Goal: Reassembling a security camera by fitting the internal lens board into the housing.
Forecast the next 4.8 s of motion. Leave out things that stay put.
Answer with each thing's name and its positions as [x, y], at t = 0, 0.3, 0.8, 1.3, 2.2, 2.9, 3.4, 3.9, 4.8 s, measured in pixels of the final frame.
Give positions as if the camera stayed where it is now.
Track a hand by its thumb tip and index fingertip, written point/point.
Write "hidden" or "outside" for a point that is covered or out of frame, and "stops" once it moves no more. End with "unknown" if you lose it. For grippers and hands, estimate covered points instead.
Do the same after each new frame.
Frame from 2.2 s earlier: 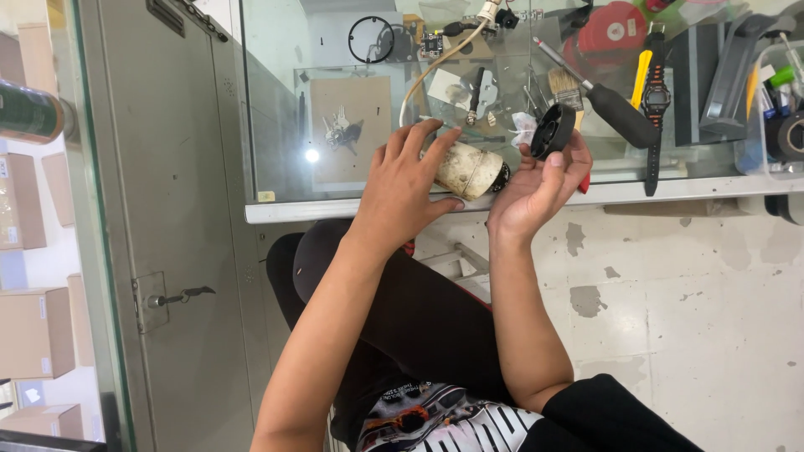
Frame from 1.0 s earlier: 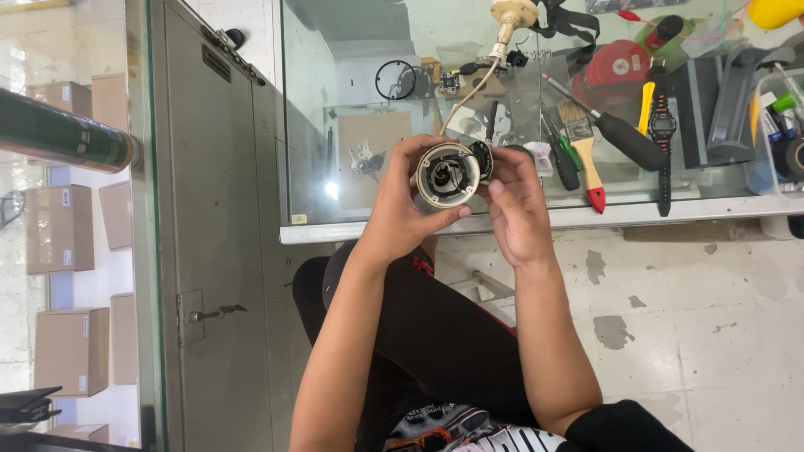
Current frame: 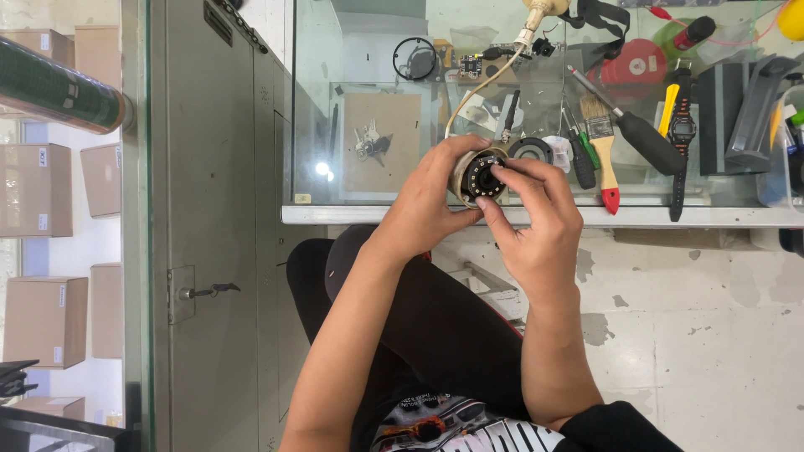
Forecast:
cream cylindrical camera housing with cable: [474, 176] [475, 182] [477, 180] [479, 181] [483, 183] stops
left hand: [488, 210]/[485, 143] [487, 214]/[492, 151] [490, 208]/[492, 151] [491, 208]/[492, 154] [495, 212]/[498, 155] [500, 210]/[500, 155] [498, 212]/[500, 154] [494, 210]/[493, 150] [490, 205]/[494, 175]
right hand: [483, 190]/[497, 167] [482, 198]/[497, 176] [479, 191]/[511, 158] [477, 193]/[513, 170] [492, 199]/[514, 165] [476, 191]/[524, 178] [473, 191]/[524, 178] [474, 191]/[518, 169] [474, 194]/[517, 172]

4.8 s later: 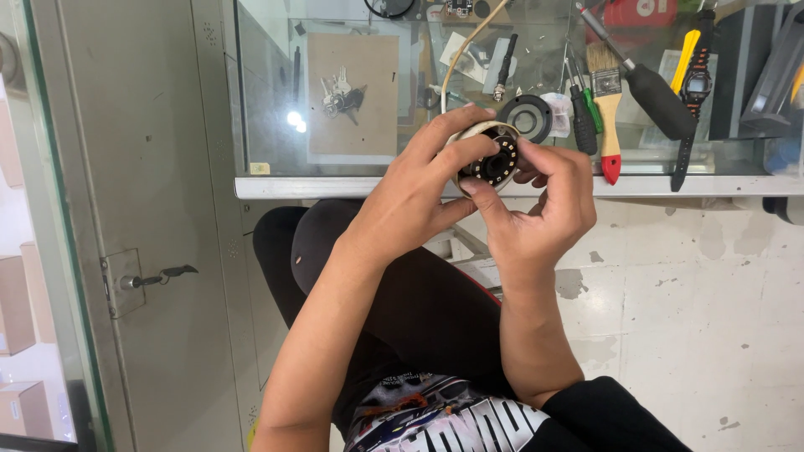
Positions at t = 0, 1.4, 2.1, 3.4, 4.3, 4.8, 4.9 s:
cream cylindrical camera housing with cable: [482, 153] [493, 163] [488, 167] [497, 174] [490, 165] stops
round LED lens board: [494, 161] [507, 175] [541, 220] [556, 215] [483, 174] [482, 164] [490, 165]
left hand: [485, 183]/[493, 150] [486, 201]/[500, 132] [479, 203]/[502, 137] [494, 205]/[479, 164] [476, 195]/[473, 141] [465, 195]/[478, 138] [463, 191]/[477, 137]
right hand: [469, 172]/[522, 144] [500, 177]/[543, 172] [555, 220]/[563, 201] [577, 214]/[582, 198] [507, 165]/[509, 169] [502, 150]/[506, 155] [515, 151]/[512, 155]

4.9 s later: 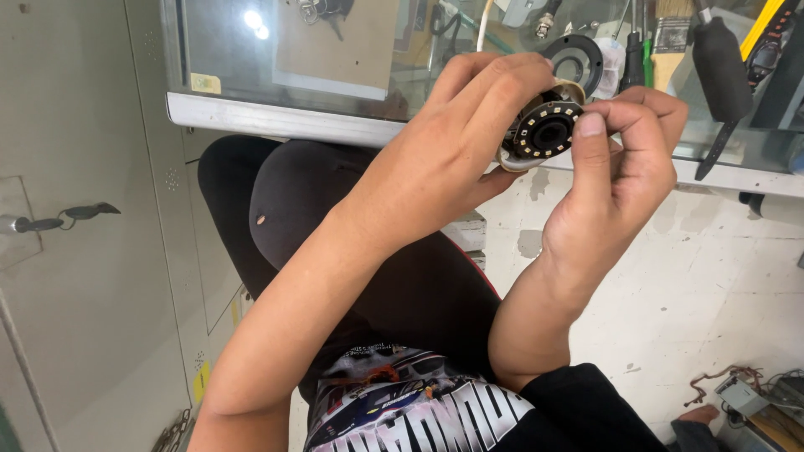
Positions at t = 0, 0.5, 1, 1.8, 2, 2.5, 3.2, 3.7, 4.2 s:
cream cylindrical camera housing with cable: [538, 126] [534, 126] [533, 128] [534, 122] [511, 83] [411, 20] [396, 15] stops
black round camera front cover: [570, 67] [570, 67] [570, 67] [570, 67] [570, 67] [570, 67] [570, 67] [600, 73] [622, 136]
round LED lens board: [546, 131] [543, 133] [541, 134] [596, 141] [697, 128] [661, 116] [667, 126] [699, 125] [670, 181]
left hand: [497, 158]/[547, 88] [494, 160]/[544, 88] [505, 158]/[548, 85] [506, 162]/[542, 76] [512, 127]/[516, 21] [419, 77]/outside [561, 140]/[647, 10] [607, 127]/[641, 14] [593, 192]/[661, 39]
right hand: [592, 117]/[579, 121] [584, 117]/[568, 109] [530, 158]/[560, 114] [573, 173]/[621, 108] [663, 155]/[746, 93] [627, 129]/[691, 95] [641, 145]/[700, 100] [660, 149]/[753, 100] [602, 202]/[759, 124]

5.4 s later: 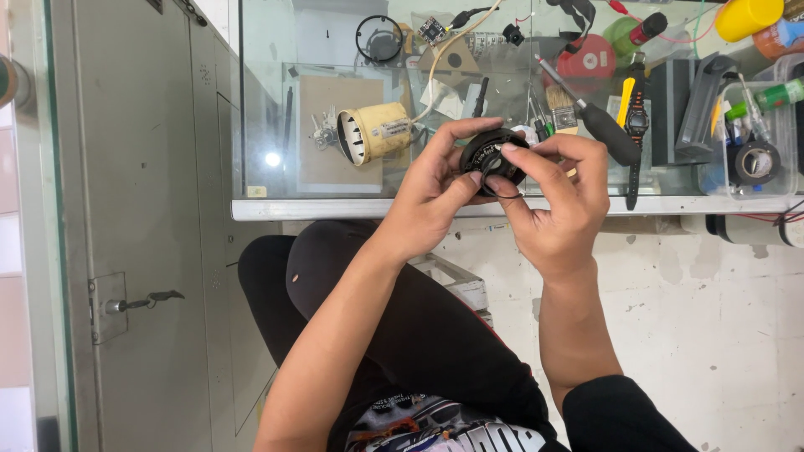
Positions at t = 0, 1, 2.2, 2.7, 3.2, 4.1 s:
black round camera front cover: [492, 161] [492, 156] [485, 146] [483, 144] stops
round LED lens board: [495, 164] [494, 158] [486, 148] [484, 147] stops
left hand: [477, 172]/[497, 117] [451, 157]/[486, 113] [453, 154]/[480, 114] [451, 152]/[476, 112] [450, 152]/[470, 110] [450, 151]/[469, 111]
right hand: [493, 169]/[507, 145] [489, 164]/[515, 141] [481, 158]/[510, 133] [479, 160]/[504, 128] [472, 148]/[504, 131] [482, 150]/[503, 128]

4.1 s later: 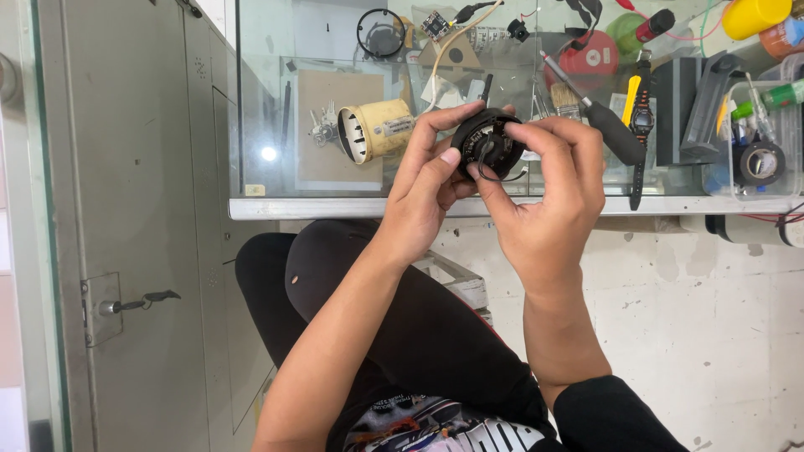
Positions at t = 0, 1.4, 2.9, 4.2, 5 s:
black round camera front cover: [487, 143] [475, 140] [269, 175] [296, 202] [295, 200]
round LED lens board: [487, 146] [474, 142] [270, 176] [296, 202] [295, 200]
thin black retaining ring: [381, 33] [381, 33] [381, 33] [378, 41] [306, 176]
left hand: [458, 153]/[478, 111] [452, 156]/[457, 106] [273, 186]/[238, 139] [242, 210]/[273, 173] [245, 207]/[272, 168]
right hand: [491, 151]/[513, 129] [485, 169]/[487, 160] [435, 173]/[438, 133] [381, 59]/[385, 60] [324, 199]/[331, 200]

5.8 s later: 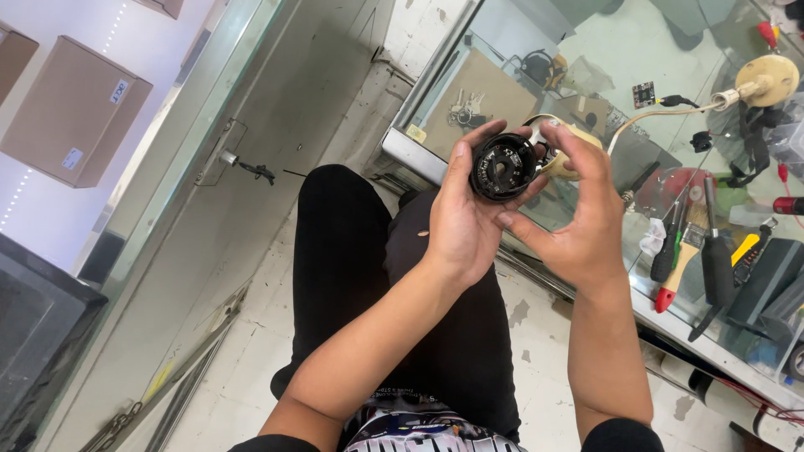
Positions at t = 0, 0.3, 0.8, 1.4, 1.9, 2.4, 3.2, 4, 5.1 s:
cream cylindrical camera housing with cable: [568, 146] [568, 146] [568, 146] [568, 146] [568, 146] [568, 146] [568, 146] [568, 146] [618, 158]
left hand: [462, 147]/[499, 124] [454, 146]/[497, 125] [457, 148]/[494, 124] [446, 148]/[496, 129] [445, 148]/[494, 129] [446, 148]/[493, 129] [453, 148]/[492, 126] [462, 145]/[498, 129] [459, 141]/[495, 124]
right hand: [497, 207]/[562, 130] [488, 202]/[537, 118] [486, 205]/[539, 128] [500, 205]/[515, 206] [488, 195]/[497, 202] [491, 195]/[494, 201] [533, 184]/[542, 168] [591, 189]/[597, 186] [623, 180]/[653, 142]

